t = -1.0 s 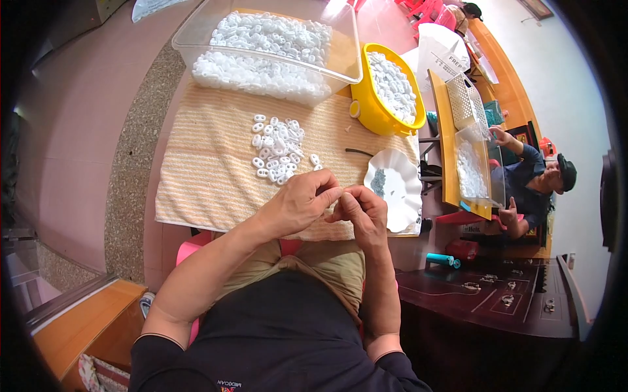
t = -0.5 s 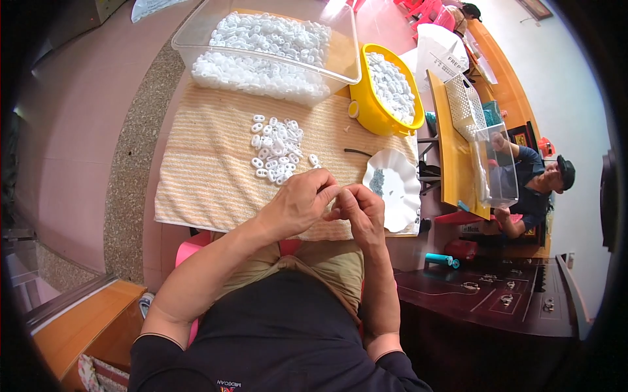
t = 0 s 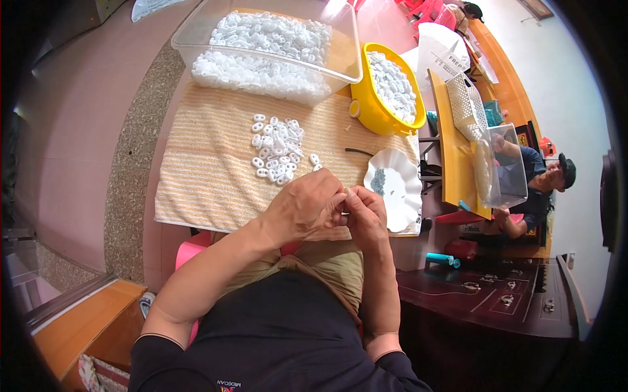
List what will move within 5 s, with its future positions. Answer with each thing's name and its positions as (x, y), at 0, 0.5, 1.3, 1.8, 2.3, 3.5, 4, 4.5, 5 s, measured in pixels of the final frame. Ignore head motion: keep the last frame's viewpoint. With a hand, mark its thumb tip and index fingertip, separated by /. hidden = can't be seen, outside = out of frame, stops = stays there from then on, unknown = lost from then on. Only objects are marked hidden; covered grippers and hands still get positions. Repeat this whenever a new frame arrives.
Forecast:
left hand: (341, 196)/(337, 192) (339, 193)/(333, 190) (327, 172)/(323, 178) (332, 175)/(331, 184) (335, 178)/(337, 187) (331, 188)/(334, 183) stops
right hand: (350, 190)/(339, 201) (346, 191)/(336, 197) (344, 192)/(343, 187) (346, 188)/(350, 178) (339, 191)/(339, 181) (340, 195)/(339, 192) stops

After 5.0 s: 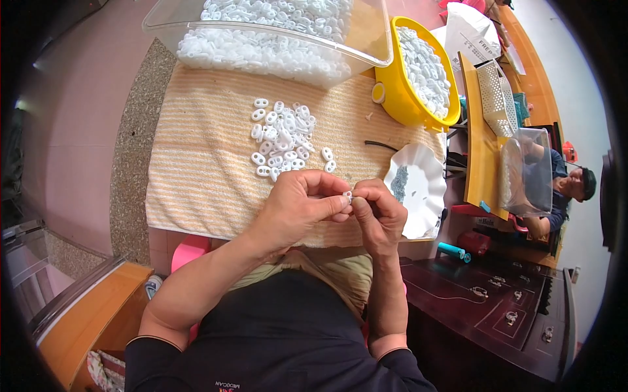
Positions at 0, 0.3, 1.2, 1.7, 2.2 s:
small white oval plastic piece: (347, 196) (346, 196) (350, 198) (325, 157) (321, 151)
left hand: (346, 199)/(348, 191) (345, 200)/(345, 191) (347, 202)/(349, 193) (320, 159)/(321, 152) (315, 152)/(317, 145)
right hand: (353, 200)/(354, 197) (349, 201)/(351, 197) (358, 200)/(358, 197) (364, 175)/(362, 175) (336, 173)/(341, 163)

